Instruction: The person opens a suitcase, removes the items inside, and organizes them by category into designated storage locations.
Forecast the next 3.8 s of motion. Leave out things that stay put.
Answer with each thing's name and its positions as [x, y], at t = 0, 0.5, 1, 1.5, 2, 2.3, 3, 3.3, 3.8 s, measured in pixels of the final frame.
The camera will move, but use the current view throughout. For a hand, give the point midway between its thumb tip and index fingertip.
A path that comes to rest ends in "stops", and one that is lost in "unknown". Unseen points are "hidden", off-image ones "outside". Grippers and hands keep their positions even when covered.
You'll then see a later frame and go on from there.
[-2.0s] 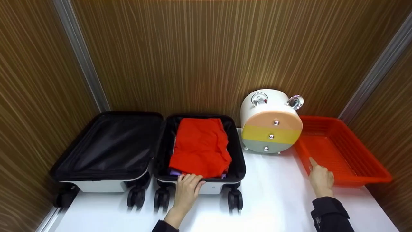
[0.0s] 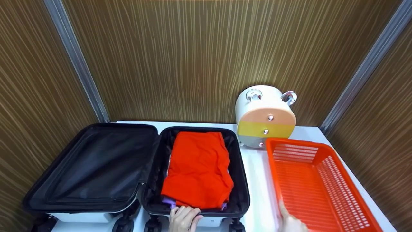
orange plastic basket: [313, 192] [290, 184] stops
bright red-orange folded garment: [199, 170] [199, 170] [199, 170] [199, 170] [199, 170] [200, 170] [201, 170] [201, 169] [204, 160]
left hand: [205, 211] [204, 212] [206, 211] [194, 178] [183, 151] [181, 155] [183, 155] [186, 152] [193, 137]
right hand: [284, 208] [262, 204] [261, 198] [238, 164] [230, 150] [226, 160] [226, 162] [225, 156] [226, 142]

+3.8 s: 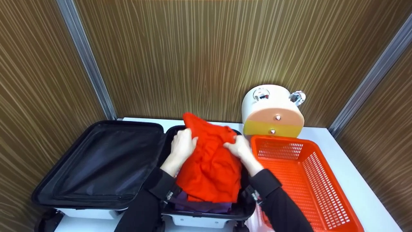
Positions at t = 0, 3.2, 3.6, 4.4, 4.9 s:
bright red-orange folded garment: [209, 161] hidden [295, 186] stops
lavender folded shirt: [203, 206] [203, 206] [203, 206] [203, 206] [206, 173]

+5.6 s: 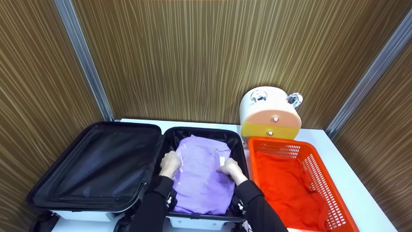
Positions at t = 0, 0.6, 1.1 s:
lavender folded shirt: [203, 175] [201, 171] [215, 162]
left hand: [182, 155] [187, 149] [201, 139]
right hand: [224, 167] [223, 157] [237, 142]

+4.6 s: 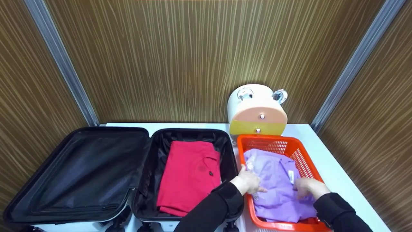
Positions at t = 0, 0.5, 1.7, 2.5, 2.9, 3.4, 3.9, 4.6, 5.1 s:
left hand: [266, 186] [263, 190] [269, 211] [266, 221] [266, 200] [225, 156] [184, 139] [177, 165] [174, 166]

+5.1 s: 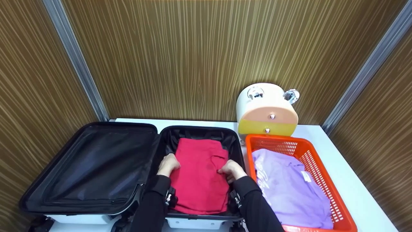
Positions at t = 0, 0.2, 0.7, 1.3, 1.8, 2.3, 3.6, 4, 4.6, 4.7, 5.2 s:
crimson folded garment: [200, 175] [200, 174] [205, 168] [250, 160] [291, 171] [295, 176] [296, 184] stops
left hand: [181, 163] [182, 160] [195, 150] [237, 138] [270, 151] [272, 163] [275, 179] unknown
right hand: [224, 169] [224, 166] [223, 150] [265, 135] [309, 146] [314, 153] [323, 184] [325, 197] [314, 192] [299, 192] [262, 207]

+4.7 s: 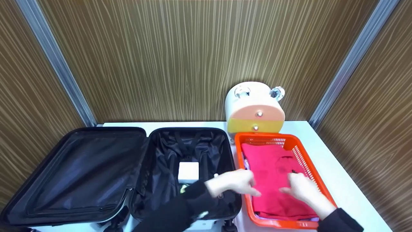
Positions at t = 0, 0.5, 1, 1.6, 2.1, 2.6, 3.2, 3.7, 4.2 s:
orange plastic basket: [280, 180] [280, 180] [280, 180] [288, 180] [312, 185] [319, 171] [325, 158] [320, 144] [315, 137]
left hand: [254, 191] [208, 204] [198, 215] stops
right hand: [288, 186] [252, 204] [252, 208] [264, 213] [289, 216] unknown

